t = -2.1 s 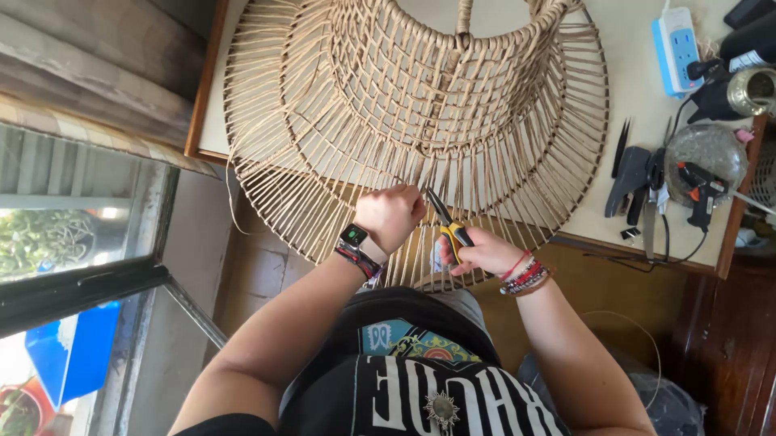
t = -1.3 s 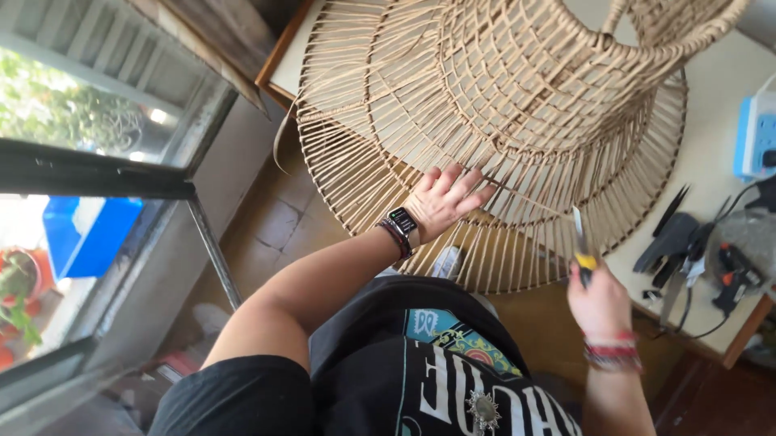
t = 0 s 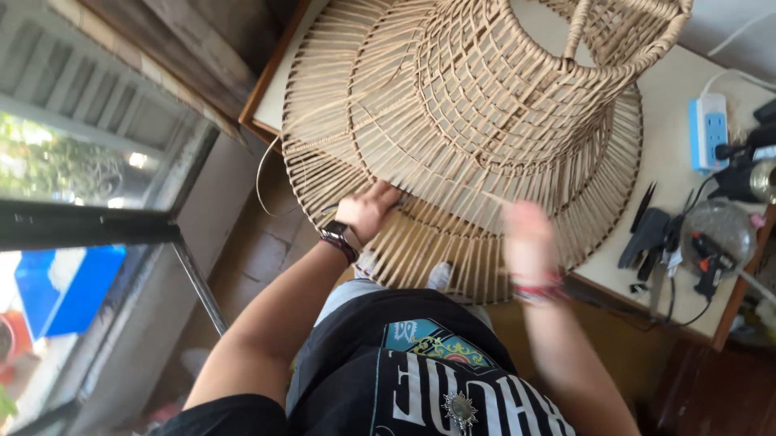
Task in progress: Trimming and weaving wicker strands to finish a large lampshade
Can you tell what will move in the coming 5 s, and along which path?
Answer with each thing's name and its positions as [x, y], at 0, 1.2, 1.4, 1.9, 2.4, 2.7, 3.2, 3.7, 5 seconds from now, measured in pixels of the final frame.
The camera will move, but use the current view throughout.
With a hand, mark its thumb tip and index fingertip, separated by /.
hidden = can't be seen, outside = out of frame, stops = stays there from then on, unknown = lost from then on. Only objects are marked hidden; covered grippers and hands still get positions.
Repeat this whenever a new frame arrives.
yellow and black needle-nose pliers: [386, 203] [383, 204] [382, 202] [382, 200] [383, 198] [383, 200] [383, 201] [382, 202] [372, 84]
long thin wicker strand: [467, 184] [463, 185] [498, 199] [536, 211] [544, 203] [522, 201] [530, 218] [502, 207] [476, 186]
left hand: [395, 209]/[398, 197] [394, 213]/[393, 200] [392, 212]/[395, 197] [392, 211]/[392, 198] [392, 210]/[391, 197] [392, 210]/[393, 197] [392, 201]/[391, 198] [392, 210]/[396, 195] [395, 107]/[406, 115]
right hand: [521, 215]/[524, 220] [533, 219]/[523, 215] [539, 227]/[538, 227] [592, 240]/[593, 244] [599, 231]/[602, 233] [563, 220]/[571, 225] [565, 235]/[572, 236] [520, 219]/[530, 214] [502, 206]/[507, 200]

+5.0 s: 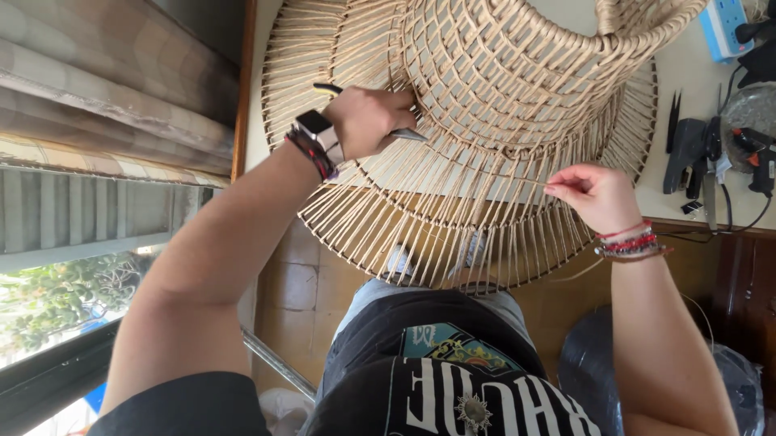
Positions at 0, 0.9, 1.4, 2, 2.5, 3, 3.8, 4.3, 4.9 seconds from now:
yellow and black needle-nose pliers: [367, 114] [391, 150] [409, 183] [435, 184] [431, 194] [390, 176] [375, 161] [372, 111] [358, 85]
long thin wicker strand: [509, 178] [506, 178] [502, 181] [505, 184] [504, 181] [494, 180] [488, 170] [494, 173] [495, 175]
left hand: [401, 129]/[414, 133] [434, 152]/[421, 156] [449, 174]/[461, 167] [467, 172]/[462, 179] [461, 179]/[462, 184] [388, 178]/[405, 152] [379, 136]/[383, 93] [373, 105]/[397, 92] [376, 89]/[402, 108]
right hand: [545, 192]/[548, 183] [544, 192]/[546, 200] [521, 196]/[529, 186] [523, 190]/[529, 189] [518, 191]/[526, 189] [518, 185]/[533, 201] [520, 180]/[548, 205] [523, 185]/[535, 194] [525, 185]/[533, 188]

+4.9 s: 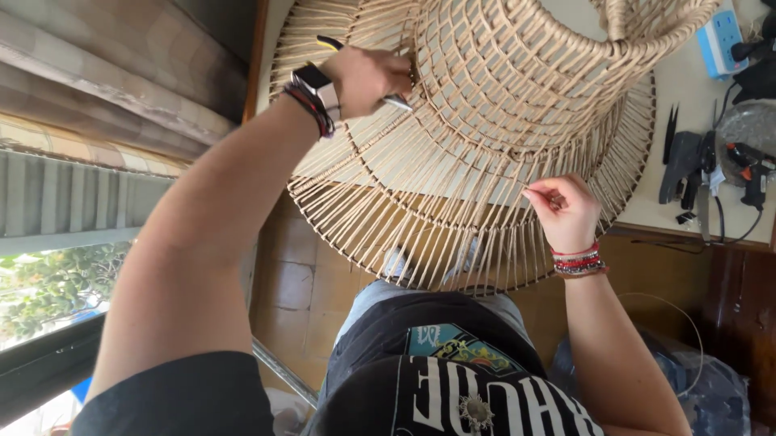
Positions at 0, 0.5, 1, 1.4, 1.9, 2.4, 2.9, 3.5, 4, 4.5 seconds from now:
yellow and black needle-nose pliers: [367, 82] [363, 116] [387, 130] [385, 133] [388, 172] [397, 167] [443, 230] [462, 217] [427, 214] [425, 221]
long thin wicker strand: [497, 176] [496, 176] [494, 176] [493, 178] [506, 173] [506, 170] [510, 172] [516, 166] [498, 179] [536, 171]
left hand: [384, 86]/[409, 107] [406, 122]/[409, 112] [433, 137]/[427, 137] [426, 135]/[419, 140] [398, 143]/[399, 105] [403, 147]/[405, 103] [449, 209]/[447, 164] [466, 203]/[452, 152] [438, 202]/[415, 173] [432, 212]/[392, 193]
right hand: [526, 187]/[534, 189] [529, 186]/[531, 184] [527, 188]/[530, 186] [524, 190]/[525, 188] [531, 178]/[540, 195] [532, 175]/[548, 194] [526, 173]/[550, 194] [535, 167]/[555, 190] [528, 186]/[540, 204] [568, 175]/[572, 171]

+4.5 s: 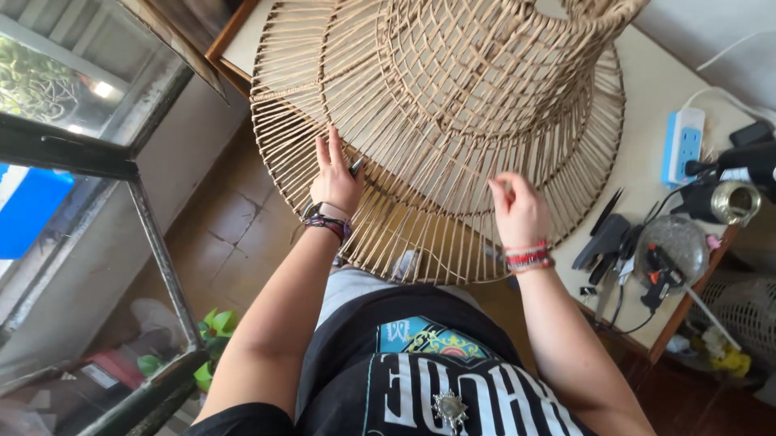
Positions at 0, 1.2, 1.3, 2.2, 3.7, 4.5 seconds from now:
yellow and black needle-nose pliers: [354, 170] [382, 218] [389, 220] [339, 211] [309, 181] [383, 202]
long thin wicker strand: [467, 167] [434, 235] [420, 226] [370, 221] [249, 116] [269, 80]
left hand: [364, 166]/[334, 127] [426, 236]/[445, 196] [421, 235]/[420, 223] [353, 219]/[340, 217] [340, 132]/[352, 146] [358, 134]/[354, 136]
right hand: [491, 182]/[497, 182] [449, 241]/[448, 239] [421, 236]/[429, 255] [372, 232]/[374, 230] [292, 247]/[323, 208] [376, 232]/[365, 225]

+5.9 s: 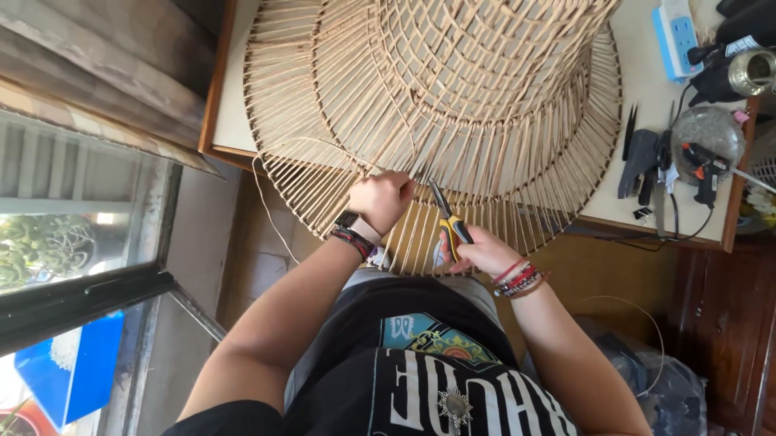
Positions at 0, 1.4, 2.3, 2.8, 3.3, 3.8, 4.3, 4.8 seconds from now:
yellow and black needle-nose pliers: [451, 224] [465, 214] [485, 220] [506, 213] [512, 214] [552, 204] [527, 208] [591, 193]
long thin wicker strand: [327, 144] [342, 166] [355, 170] [372, 176] [381, 175] [395, 179] [386, 181] [420, 180]
left hand: [410, 185]/[405, 190] [435, 192]/[429, 196] [447, 191]/[436, 201] [452, 191]/[446, 186] [467, 198]/[462, 204] [463, 192]/[461, 189] [476, 194]/[471, 203] [472, 180]/[471, 180]
right hand: [462, 253]/[444, 241] [477, 236]/[465, 234] [505, 239]/[479, 234] [515, 237]/[511, 226] [538, 238]/[511, 229] [558, 227]/[560, 214] [553, 228]/[525, 212] [607, 216]/[601, 216]

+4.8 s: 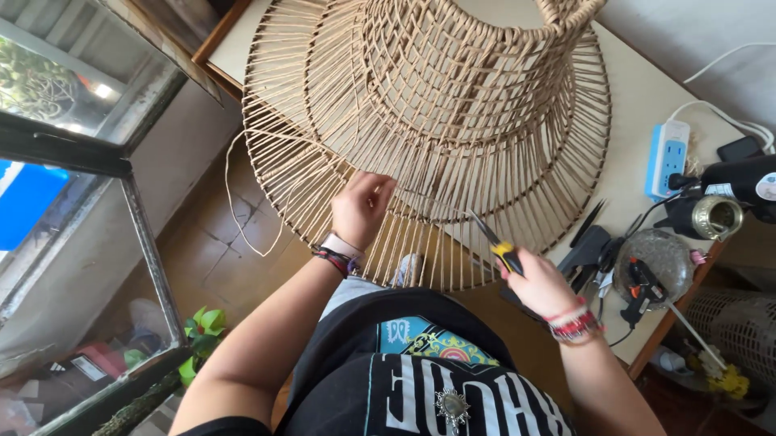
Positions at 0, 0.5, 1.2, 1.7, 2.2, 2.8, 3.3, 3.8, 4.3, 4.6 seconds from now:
yellow and black needle-nose pliers: [503, 249] [464, 235] [484, 241] [358, 211] [361, 205] [370, 200] [369, 202] stops
long thin wicker strand: [346, 161] [339, 158] [340, 157] [335, 156] [475, 178] [431, 179] [427, 179] [485, 150] [438, 171] [505, 199]
left hand: [393, 183]/[392, 183] [432, 203]/[421, 208] [505, 233]/[518, 223] [377, 217]/[377, 202] [381, 207]/[380, 197] [378, 212]/[379, 199] [374, 207]/[381, 196] [373, 211]/[378, 200] [372, 214]/[376, 199] [383, 215]/[378, 199]
right hand: [506, 276]/[503, 275] [474, 262]/[460, 245] [488, 270]/[492, 231] [441, 195]/[451, 197] [507, 199]/[506, 206] [507, 193]/[505, 195] [456, 187]/[455, 188] [490, 175]/[526, 172] [436, 171]/[448, 169] [544, 210]/[555, 218]

